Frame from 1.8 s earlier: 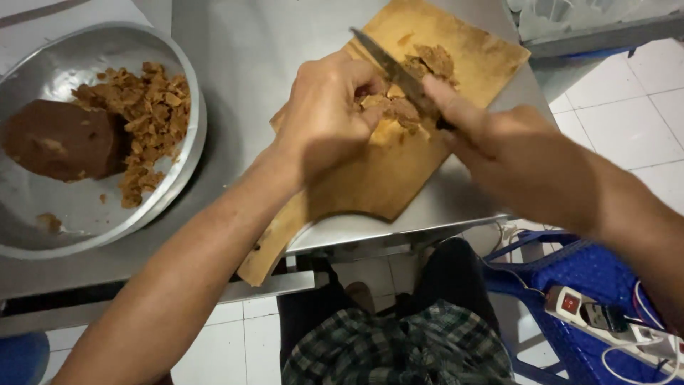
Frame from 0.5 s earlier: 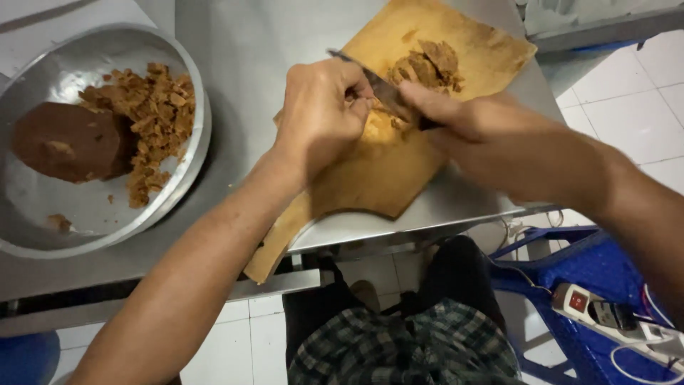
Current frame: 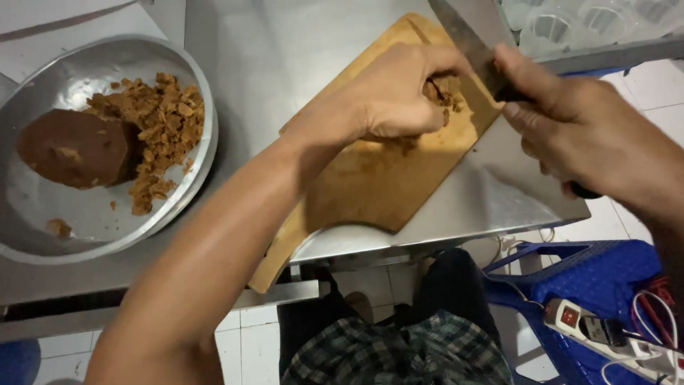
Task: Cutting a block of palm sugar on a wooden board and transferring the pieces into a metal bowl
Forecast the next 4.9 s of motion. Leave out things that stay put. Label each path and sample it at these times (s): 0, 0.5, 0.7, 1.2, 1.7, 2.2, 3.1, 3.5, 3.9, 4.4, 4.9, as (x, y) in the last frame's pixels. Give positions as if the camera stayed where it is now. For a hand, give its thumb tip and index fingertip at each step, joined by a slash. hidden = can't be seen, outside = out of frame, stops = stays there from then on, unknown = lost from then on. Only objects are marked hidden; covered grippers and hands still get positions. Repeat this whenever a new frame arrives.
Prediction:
kitchen knife with black handle: (487, 71) (437, 102) (428, 95) (421, 100) (416, 108) (410, 109) (399, 130) (394, 126) (417, 106) (418, 99) (424, 96)
wooden cutting board: (393, 148) (393, 148) (393, 148) (393, 148) (393, 148) (393, 148) (393, 148) (393, 148) (393, 148) (393, 148) (406, 136)
pile of chopped palm sugar: (440, 96) (407, 106) (406, 106) (404, 108) (403, 111) (403, 109) (410, 98) (410, 98) (405, 105) (398, 113) (393, 110)
left hand: (426, 115)/(470, 87) (397, 125)/(400, 104) (391, 127)/(403, 102) (392, 122)/(407, 92) (384, 117)/(390, 103) (385, 136)/(389, 98) (363, 117)/(364, 119) (363, 115)/(355, 118) (361, 111)/(362, 110) (363, 179)/(351, 151) (319, 243)/(307, 190)
right hand: (513, 111)/(501, 45) (470, 144)/(441, 94) (443, 132)/(416, 93) (443, 141)/(417, 95) (434, 144)/(416, 97) (433, 150)/(415, 98) (434, 168)/(401, 112) (426, 172)/(396, 111) (443, 145)/(405, 98) (440, 145)/(409, 91) (447, 132)/(409, 96)

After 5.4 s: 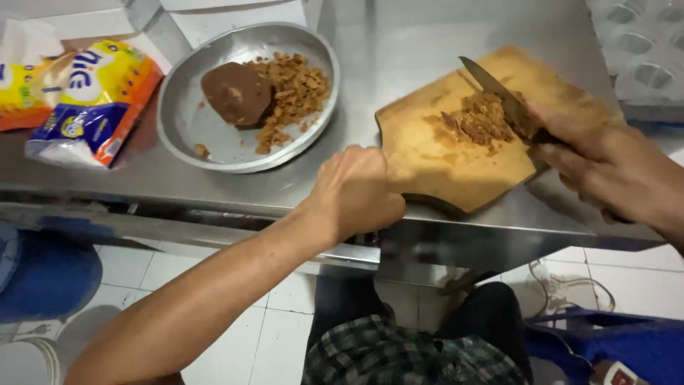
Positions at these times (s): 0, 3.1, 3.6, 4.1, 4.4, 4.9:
kitchen knife with black handle: (515, 111) (243, 112) (313, 23) (551, 46) (524, 113) (530, 114)
wooden cutting board: (481, 139) hidden hidden (446, 145) (470, 149) (467, 152)
brown palm sugar block: (237, 94) (237, 94) (237, 94) (237, 94) (237, 94) (255, 84)
pile of chopped palm sugar: (479, 120) (245, 136) (246, 146) stops
right hand: (549, 149)/(530, 100) (267, 132)/(252, 112) (337, 60)/(304, 11) (557, 83)/(542, 52) (552, 158)/(540, 115) (559, 159)/(549, 119)

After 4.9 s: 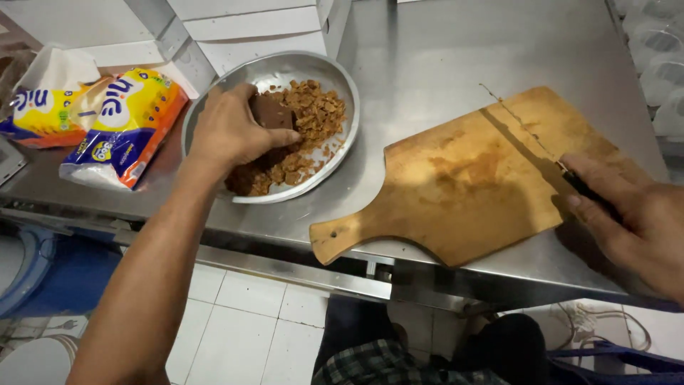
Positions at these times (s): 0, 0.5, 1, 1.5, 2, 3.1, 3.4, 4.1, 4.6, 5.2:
kitchen knife with black handle: (547, 152) (550, 155) (555, 158) (557, 175) (564, 162) (567, 168) (559, 177) (521, 182) (533, 179) (559, 170)
brown palm sugar block: (267, 115) (240, 102) (454, 125) (530, 148) (520, 154) (514, 156) (514, 153) (511, 149) (509, 160) (512, 149)
left hand: (300, 139)/(256, 100) (239, 81)/(239, 79) (451, 131)/(446, 94) (541, 168)/(523, 132) (539, 142)/(496, 135) (533, 135)/(487, 138) (531, 132)/(491, 129) (529, 129)/(493, 135) (537, 152)/(508, 137) (514, 129)/(482, 131)
right hand: (578, 202)/(568, 158) (580, 202)/(563, 160) (576, 196)/(560, 171) (569, 205)/(558, 211) (590, 210)/(569, 157) (572, 195)/(568, 230) (565, 211)/(582, 250) (519, 209)/(529, 224) (539, 201)/(556, 223) (568, 199)/(592, 235)

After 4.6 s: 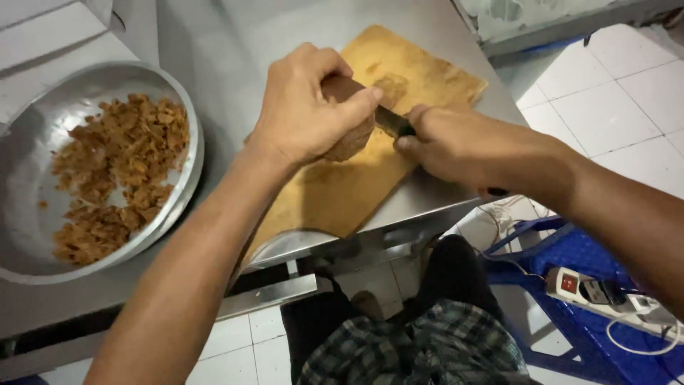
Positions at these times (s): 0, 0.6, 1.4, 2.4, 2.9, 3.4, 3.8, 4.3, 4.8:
kitchen knife with black handle: (387, 120) (397, 105) (383, 110) (381, 116) (392, 103) (394, 94) (391, 105) (390, 107) (394, 114)
brown palm sugar block: (344, 112) (343, 101) (339, 100) (341, 101) (345, 104) (344, 93) (346, 95) (345, 100) (347, 103)
left hand: (376, 93)/(349, 87) (348, 77)/(325, 89) (348, 88)/(320, 101) (359, 83)/(327, 113) (353, 70)/(325, 82) (355, 71)/(330, 85) (356, 77)/(328, 81) (357, 77)/(330, 77) (356, 73)/(330, 68)
right hand: (399, 139)/(422, 153) (415, 129)/(446, 154) (391, 154)/(417, 171) (406, 156)/(424, 160) (400, 122)/(421, 157) (409, 121)/(444, 157) (399, 138)/(430, 148) (400, 138)/(433, 161) (401, 147)/(436, 174)

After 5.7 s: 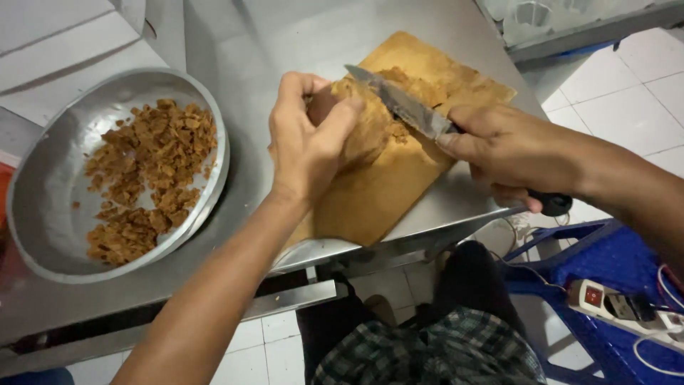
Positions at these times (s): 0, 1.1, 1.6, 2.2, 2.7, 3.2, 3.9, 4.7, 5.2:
kitchen knife with black handle: (425, 120) (435, 113) (468, 119) (480, 95) (473, 98) (467, 102) (466, 108) (477, 95) (452, 107)
brown palm sugar block: (351, 122) (317, 120) (332, 119) stops
palm sugar slices and shavings: (408, 102) (408, 102) (412, 105) (410, 91) (411, 91) (408, 87) (411, 87) (421, 91) (390, 124)
left hand: (353, 105)/(327, 102) (355, 145)/(307, 82) (407, 170)/(392, 107) (422, 116)/(415, 88) (401, 104)/(406, 92) (411, 102)/(401, 89) (408, 87)/(406, 93) (399, 114)/(407, 104) (405, 133)/(405, 86)
right hand: (442, 141)/(442, 155) (457, 146)/(474, 155) (494, 144)/(510, 163) (511, 128)/(476, 65) (504, 126)/(469, 76) (497, 127)/(462, 80) (499, 128)/(460, 86) (511, 131)/(480, 74) (476, 120)/(442, 89)

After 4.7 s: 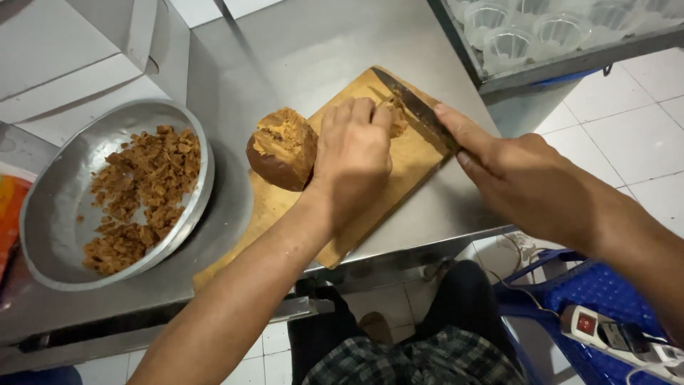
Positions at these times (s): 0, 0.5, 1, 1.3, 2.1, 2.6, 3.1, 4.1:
kitchen knife with black handle: (436, 126) (415, 136) (407, 139) (394, 133) (397, 136) (396, 142) (397, 139) (375, 142)
brown palm sugar block: (283, 150) (283, 150) (283, 150) (285, 144) (121, 200) (110, 191) stops
palm sugar slices and shavings: (391, 120) (365, 149) (365, 149) (365, 149) (365, 149) (371, 149) (378, 139) (374, 134)
left hand: (372, 140)/(380, 130) (372, 159)/(371, 117) (337, 160)/(299, 112) (332, 163)/(294, 124) (120, 153)/(76, 145) (379, 193)/(370, 130) (377, 152)/(364, 150) (359, 161)/(350, 156)
right hand: (465, 161)/(442, 106) (433, 150)/(410, 119) (461, 187)/(410, 131) (425, 192)/(401, 119) (432, 171)/(404, 121) (448, 181)/(410, 137) (426, 166)/(425, 164) (429, 185)/(378, 136)

